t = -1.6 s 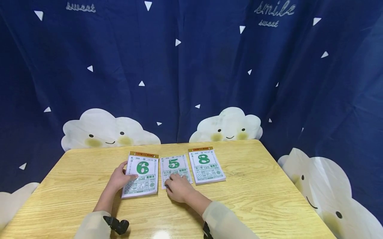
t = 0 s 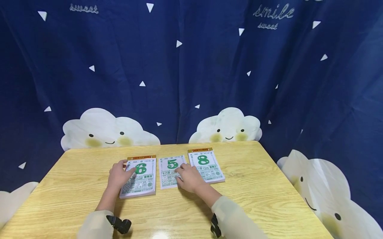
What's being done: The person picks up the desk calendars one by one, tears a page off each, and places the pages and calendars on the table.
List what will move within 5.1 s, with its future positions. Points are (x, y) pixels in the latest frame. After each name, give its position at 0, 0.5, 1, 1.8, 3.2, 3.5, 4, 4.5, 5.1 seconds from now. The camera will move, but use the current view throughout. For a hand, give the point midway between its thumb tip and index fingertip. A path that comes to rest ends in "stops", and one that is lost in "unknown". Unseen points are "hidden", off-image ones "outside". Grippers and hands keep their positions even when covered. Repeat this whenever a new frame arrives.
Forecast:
tear-off calendar with green 8, then 9: (205, 166) (205, 166) (205, 166) (204, 166) (206, 166) (206, 166) (206, 166) (206, 162) (205, 155)
left hand: (132, 164) (151, 156) (174, 159) (194, 168) (196, 174) (196, 174) (193, 167) (193, 159) (193, 152)
right hand: (177, 174) (198, 164) (214, 162) (220, 169) (221, 166) (220, 167) (219, 166) (221, 161) (221, 155)

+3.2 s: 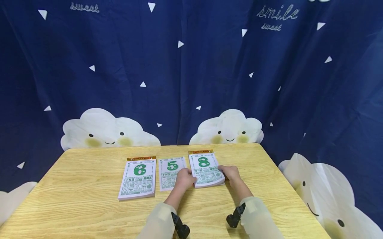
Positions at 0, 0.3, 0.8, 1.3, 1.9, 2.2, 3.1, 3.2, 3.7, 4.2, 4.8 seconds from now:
tear-off calendar with green 8, then 9: (206, 168) (206, 168) (206, 168) (207, 165) (206, 157) (201, 155) (190, 155) (189, 155) (183, 156) (180, 160) (179, 161)
left hand: (196, 176) (196, 176) (193, 169) (193, 161) (193, 154) (189, 150) (179, 147) (178, 146) (173, 145) (170, 148) (169, 150)
right hand: (221, 169) (220, 169) (220, 169) (222, 164) (222, 158) (218, 155) (207, 156) (206, 156) (201, 159) (202, 159) (199, 160)

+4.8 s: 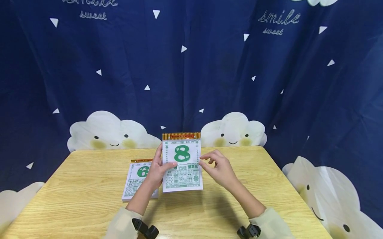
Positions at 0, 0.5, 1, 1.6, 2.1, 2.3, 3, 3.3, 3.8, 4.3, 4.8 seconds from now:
right hand: (201, 161) (186, 176) (173, 189) (176, 188) (176, 185) (176, 186) (177, 188) (177, 184) (185, 173) (187, 167) (192, 160)

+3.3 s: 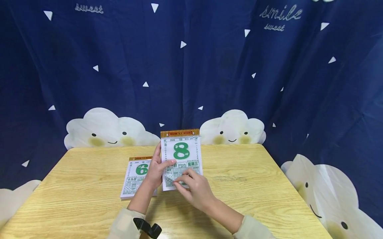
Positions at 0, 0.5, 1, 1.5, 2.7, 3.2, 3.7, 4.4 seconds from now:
thin calendar page with green 8: (182, 161) (183, 161) (184, 162) (186, 160) (187, 155) stops
right hand: (176, 183) (184, 171) (186, 166) (192, 159) (200, 150) (201, 151) (201, 153) (202, 154)

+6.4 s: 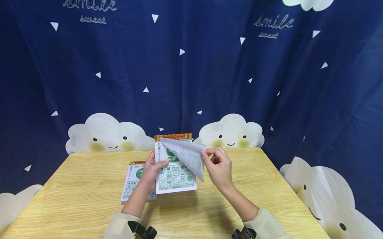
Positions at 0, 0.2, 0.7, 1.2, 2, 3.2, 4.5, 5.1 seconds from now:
thin calendar page with green 8: (189, 153) (189, 153) (191, 152) (191, 151) (192, 150) (194, 149) (197, 146) (197, 146)
right hand: (204, 154) (205, 154) (207, 153) (209, 153) (211, 153) (214, 152) (220, 148) (219, 149)

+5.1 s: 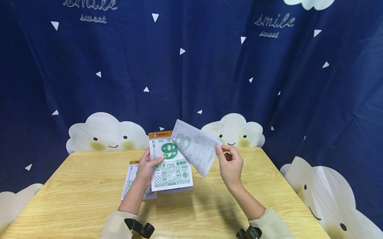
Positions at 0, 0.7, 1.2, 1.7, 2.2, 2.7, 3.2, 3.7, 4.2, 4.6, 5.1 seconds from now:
thin calendar page with green 8: (197, 145) (200, 142) (201, 141) (202, 142) (202, 142) (206, 139) (207, 138) (207, 137) (209, 135) stops
right hand: (220, 149) (224, 145) (225, 144) (226, 145) (226, 144) (229, 145) (232, 142) (233, 142) (235, 142) (235, 141) (237, 141)

